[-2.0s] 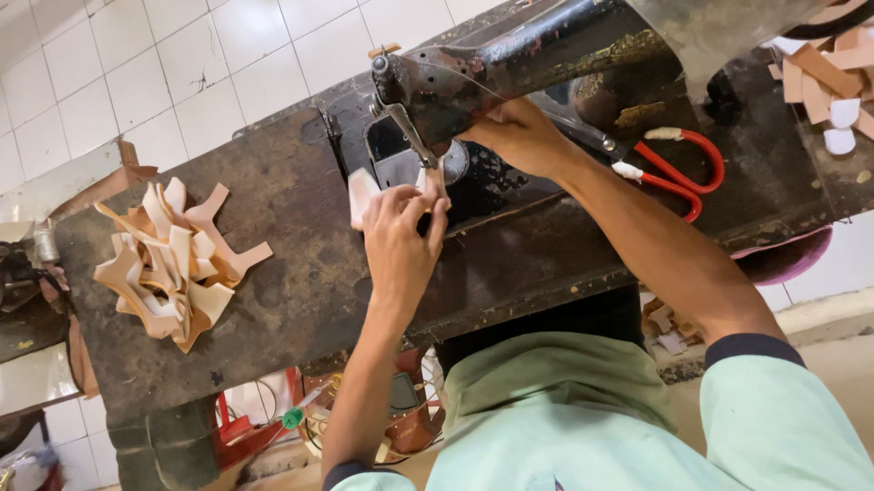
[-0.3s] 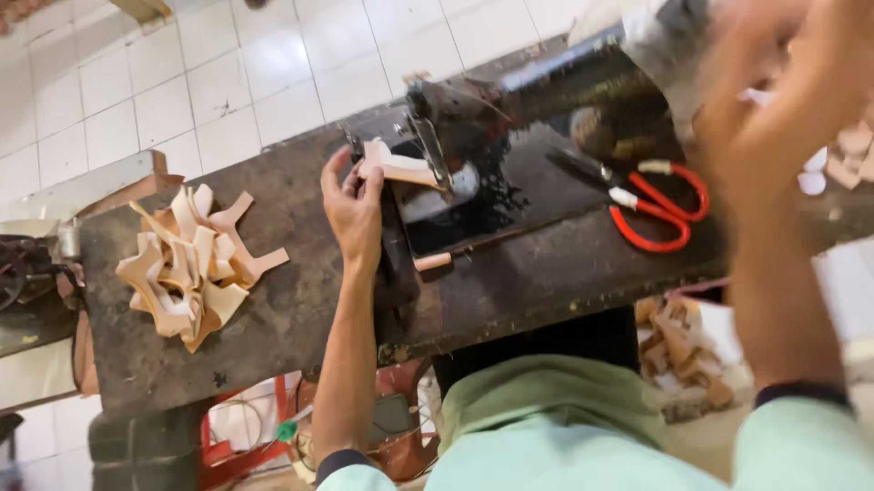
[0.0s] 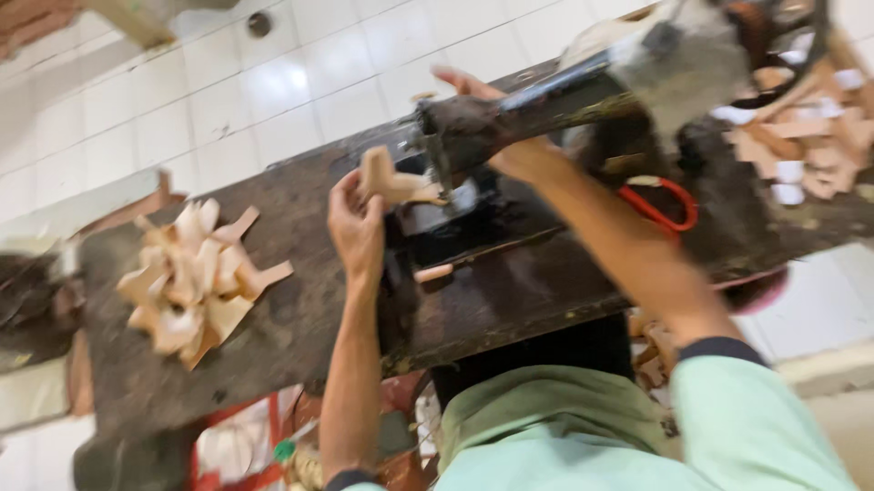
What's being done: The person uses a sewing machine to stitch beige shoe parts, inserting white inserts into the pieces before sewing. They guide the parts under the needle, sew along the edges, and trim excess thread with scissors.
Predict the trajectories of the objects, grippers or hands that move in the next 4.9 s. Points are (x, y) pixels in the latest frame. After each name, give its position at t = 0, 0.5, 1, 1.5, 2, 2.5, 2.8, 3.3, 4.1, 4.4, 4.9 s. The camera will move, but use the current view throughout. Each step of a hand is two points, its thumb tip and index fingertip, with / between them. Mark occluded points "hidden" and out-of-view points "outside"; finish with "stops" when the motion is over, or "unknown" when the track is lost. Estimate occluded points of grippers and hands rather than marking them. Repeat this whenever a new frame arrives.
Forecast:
beige Y-shaped shoe piece: (396, 185) (401, 224) (404, 222) (404, 222) (404, 222) (404, 222) (404, 222) (404, 222) (404, 222) (404, 222) (428, 207)
beige strap with white tip: hidden hidden hidden hidden (740, 76) outside (519, 251) (499, 256) (500, 279) (503, 283) (499, 213)
left hand: (374, 196)/(356, 173) (388, 245)/(369, 222) (475, 257)/(478, 246) (474, 261)/(475, 250) (482, 259)/(483, 247) (497, 260)/(497, 246) (503, 254)/(497, 229) (485, 244)/(486, 238) (486, 260)/(471, 253) (480, 261)/(480, 248) (450, 237)/(448, 207)
right hand: (468, 129)/(458, 119) (577, 213)/(560, 209) (801, 72)/(810, 63) (722, 82)/(741, 67) (741, 38)/(736, 31) outside (533, 236)/(533, 209) (499, 246)/(502, 230) (656, 411)/(688, 428) (601, 438)/(608, 383) (509, 205)/(512, 201)

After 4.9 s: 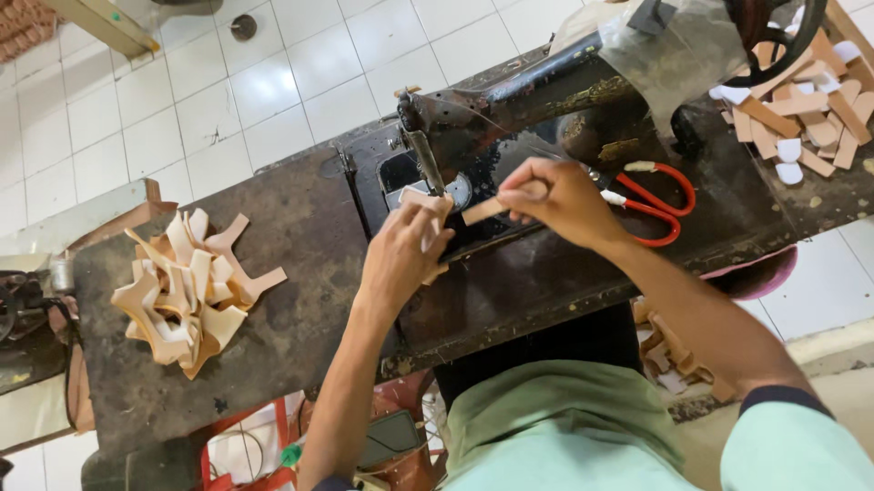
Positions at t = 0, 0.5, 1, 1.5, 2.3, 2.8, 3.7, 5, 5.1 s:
beige Y-shaped shoe piece: (421, 205) (418, 203) (417, 200) (413, 196) (412, 191) (413, 187) (410, 185) (481, 223) (481, 222)
beige strap with white tip: (494, 206) (469, 195) (469, 194) (474, 189) (474, 191) (460, 191) (463, 186) hidden hidden
left hand: (445, 233)/(442, 203) (448, 237)/(443, 221) (443, 241)/(445, 204) (441, 254)/(441, 204) (432, 233)/(438, 203) (432, 230)/(437, 206) (432, 225)/(432, 207) (435, 219)/(432, 207) (434, 218)/(431, 207)
right hand: (504, 198)/(507, 193) (475, 186)/(480, 182) (470, 188)/(474, 180) unknown

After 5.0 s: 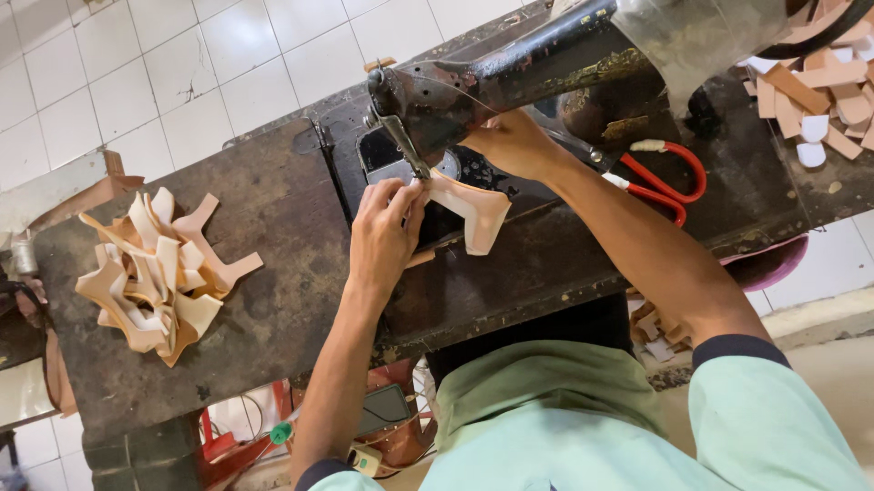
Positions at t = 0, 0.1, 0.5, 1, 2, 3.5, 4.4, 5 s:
beige Y-shaped shoe piece: (471, 206) (471, 205) (474, 197) (448, 178) (448, 169) (378, 145) (381, 137) (378, 134)
beige strap with white tip: hidden hidden hidden (378, 193) hidden (441, 219) (440, 210) (440, 207)
left hand: (423, 196)/(419, 184) (422, 196)/(419, 184) (422, 195)/(419, 186) (435, 205)/(433, 190) (401, 187)/(404, 169) (431, 198)/(411, 167) (432, 198)/(411, 160) (432, 197)/(412, 159)
right hand: (448, 134)/(441, 125) (448, 135)/(439, 126) (448, 135)/(442, 132) (450, 131)/(445, 128) (450, 130)/(444, 122) (454, 148)/(455, 150) (464, 190)/(451, 179) (463, 189)/(452, 177)

